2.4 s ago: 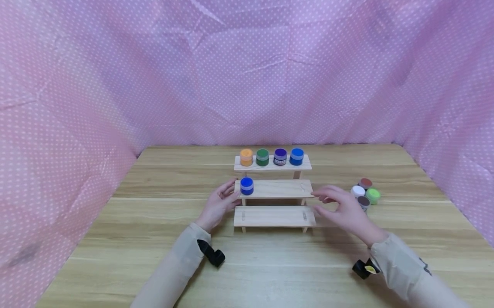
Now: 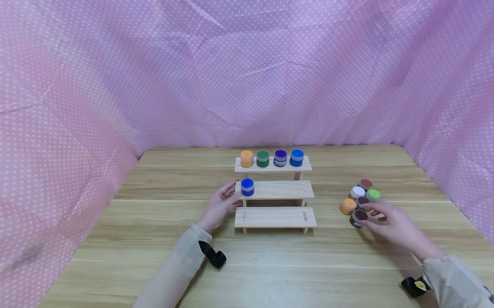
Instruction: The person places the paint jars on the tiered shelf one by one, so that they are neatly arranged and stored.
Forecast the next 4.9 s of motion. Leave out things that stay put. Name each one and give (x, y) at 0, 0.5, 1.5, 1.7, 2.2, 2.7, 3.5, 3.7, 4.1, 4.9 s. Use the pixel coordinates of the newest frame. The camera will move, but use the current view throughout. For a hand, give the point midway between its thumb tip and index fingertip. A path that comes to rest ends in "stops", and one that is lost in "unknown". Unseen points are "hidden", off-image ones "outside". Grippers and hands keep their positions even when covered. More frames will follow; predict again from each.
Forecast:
dark brown paint jar: (358, 219) (359, 219) (358, 220) (358, 219) (360, 220) (362, 220) (368, 212) (368, 208) (360, 198) (338, 190)
right hand: (363, 218) (358, 219) (357, 220) (357, 220) (360, 221) (361, 220) (367, 212) (367, 208) (360, 200) (338, 190)

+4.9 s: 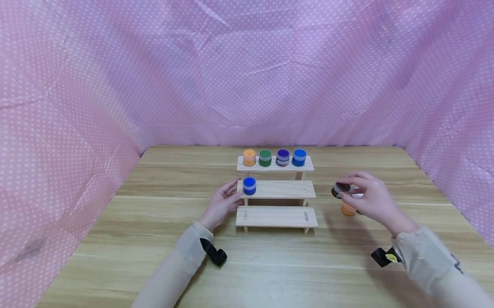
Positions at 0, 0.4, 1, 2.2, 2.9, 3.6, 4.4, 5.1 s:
dark brown paint jar: (340, 190) (330, 187) (313, 185) (275, 185) (266, 187) stops
right hand: (340, 191) (329, 189) (310, 185) (270, 185) (260, 187) (260, 187) (264, 185) (277, 189)

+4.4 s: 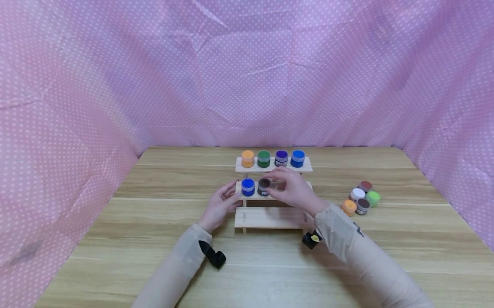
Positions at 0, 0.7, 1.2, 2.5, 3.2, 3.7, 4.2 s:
right hand: (263, 186) (276, 190) (287, 193) (333, 202) (342, 203) (343, 206) (345, 209)

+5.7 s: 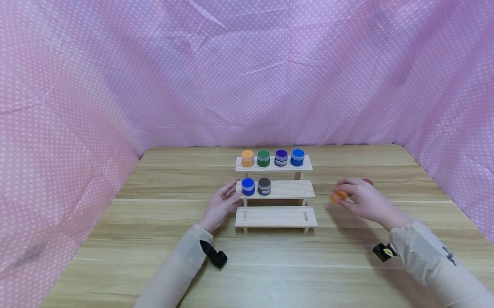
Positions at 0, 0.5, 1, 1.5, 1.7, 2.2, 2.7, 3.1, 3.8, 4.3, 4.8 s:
orange paint jar: (338, 197) (331, 194) (325, 189) (312, 182) (304, 181) (290, 184) (284, 186) stops
right hand: (336, 198) (328, 196) (324, 190) (310, 183) (302, 183) (287, 185) (280, 188) (277, 187) (276, 186) (275, 188) (281, 186)

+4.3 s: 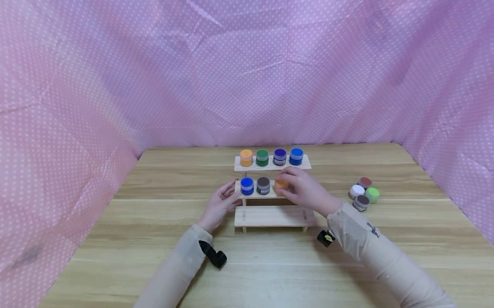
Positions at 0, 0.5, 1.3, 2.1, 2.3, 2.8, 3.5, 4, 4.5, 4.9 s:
dark brown paint jar: (361, 203) (361, 203) (361, 203) (361, 203) (361, 203) (361, 203) (361, 203) (361, 203) (367, 214) (362, 203)
right hand: (275, 188) (280, 186) (304, 195) (330, 199) (336, 199) (352, 198) (363, 200) (366, 208) (362, 212) (358, 203)

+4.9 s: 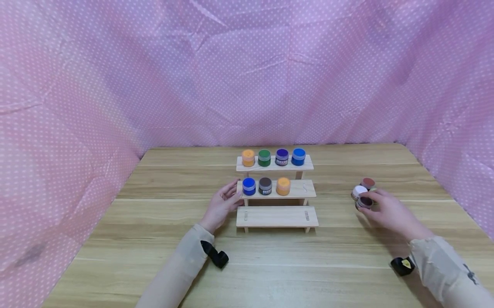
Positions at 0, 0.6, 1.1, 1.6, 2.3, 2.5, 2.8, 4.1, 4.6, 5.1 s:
dark brown paint jar: (364, 204) (359, 201) (356, 203) (354, 203) (343, 200) (338, 197) (331, 193) (306, 178) (302, 180) (299, 179)
right hand: (361, 205) (356, 203) (354, 204) (352, 204) (342, 201) (337, 199) (330, 195) (306, 180) (301, 181) (296, 180)

